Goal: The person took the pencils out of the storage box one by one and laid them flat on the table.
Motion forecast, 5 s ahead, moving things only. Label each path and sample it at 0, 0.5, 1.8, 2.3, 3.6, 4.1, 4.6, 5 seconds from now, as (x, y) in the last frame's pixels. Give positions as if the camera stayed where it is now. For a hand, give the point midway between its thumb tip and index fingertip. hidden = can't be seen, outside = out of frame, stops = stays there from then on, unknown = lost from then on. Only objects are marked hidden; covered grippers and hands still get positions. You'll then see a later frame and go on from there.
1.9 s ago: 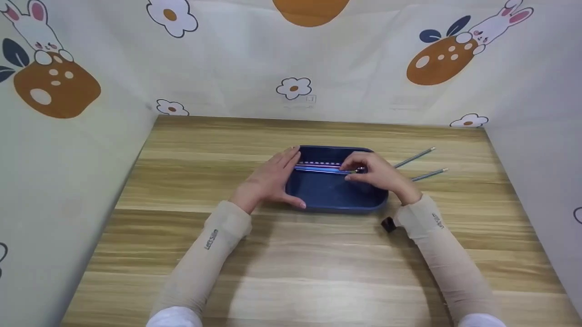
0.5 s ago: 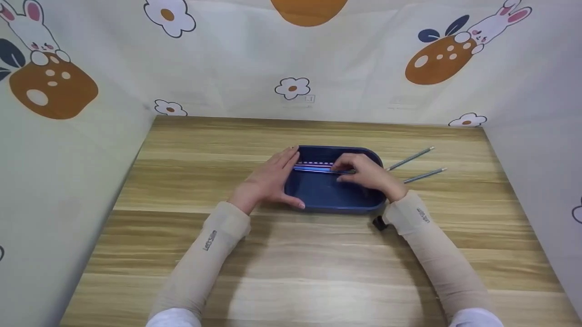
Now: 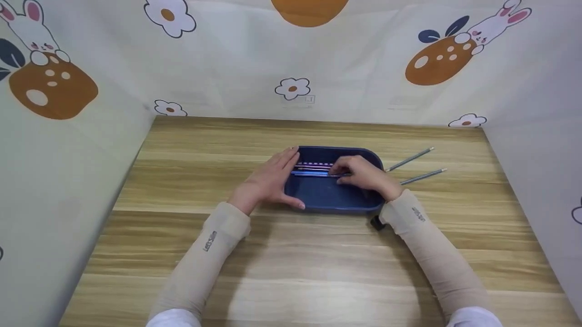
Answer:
dark purple striped pencil: (326, 175) (328, 186) (331, 183) (342, 183) (407, 186) (423, 195) (422, 200) (423, 193)
right hand: (329, 180) (332, 186) (334, 184) (346, 185) (408, 192) (429, 201) (425, 204) (425, 195)

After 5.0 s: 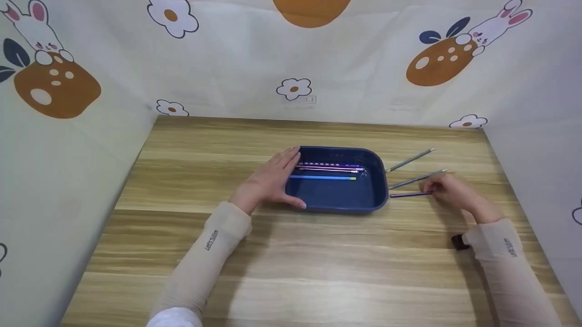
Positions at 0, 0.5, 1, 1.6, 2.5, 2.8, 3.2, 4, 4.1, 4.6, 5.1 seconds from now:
right hand: (426, 195) (426, 190) (422, 190) (408, 190) (374, 186) (358, 182) (346, 180) (331, 177) (330, 177) (331, 180) (335, 182)

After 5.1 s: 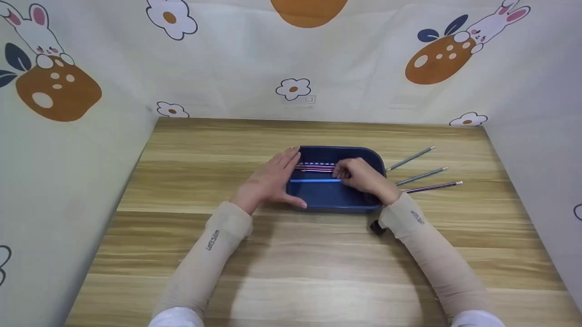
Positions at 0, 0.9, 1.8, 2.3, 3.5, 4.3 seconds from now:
light blue pencil: (324, 181) (325, 177) (349, 182) (376, 195) (425, 210) (431, 203)
right hand: (335, 181) (340, 178) (367, 184) (392, 197) (444, 216) (446, 207)

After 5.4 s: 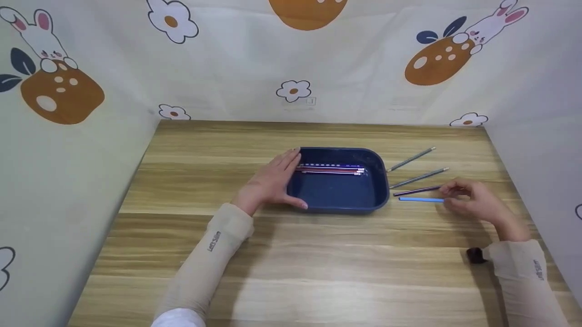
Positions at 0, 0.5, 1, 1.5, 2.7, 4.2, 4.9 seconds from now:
dark striped pencil with sharpened tip: (329, 173) (329, 173) (329, 173) (329, 173) (329, 173) (329, 173) (335, 184)
right hand: (440, 199) (432, 198) (425, 197) (415, 195) (370, 178) (331, 178) (337, 187)

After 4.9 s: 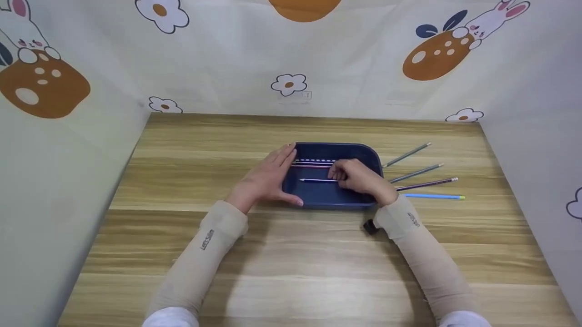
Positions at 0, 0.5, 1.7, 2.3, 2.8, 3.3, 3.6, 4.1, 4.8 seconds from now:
dark striped pencil with sharpened tip: (331, 181) (327, 183) (350, 178) (379, 185) (406, 196) (425, 207) (427, 210) (428, 209) (430, 205)
right hand: (332, 183) (326, 186) (352, 182) (379, 190) (406, 201) (425, 211) (427, 214) (430, 212) (432, 208)

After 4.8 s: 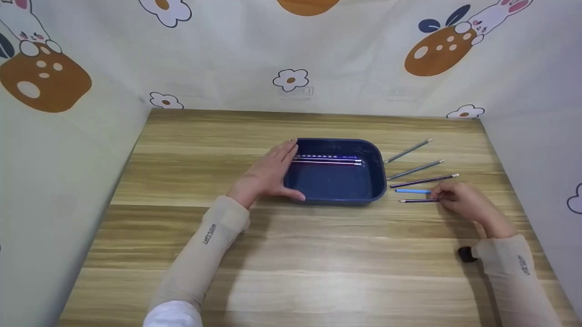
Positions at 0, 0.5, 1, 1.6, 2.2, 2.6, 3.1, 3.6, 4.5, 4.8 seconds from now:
right hand: (433, 203) (434, 206) (431, 204) (422, 197) (413, 188) (401, 184) (384, 176) (362, 172) (335, 170) (335, 169)

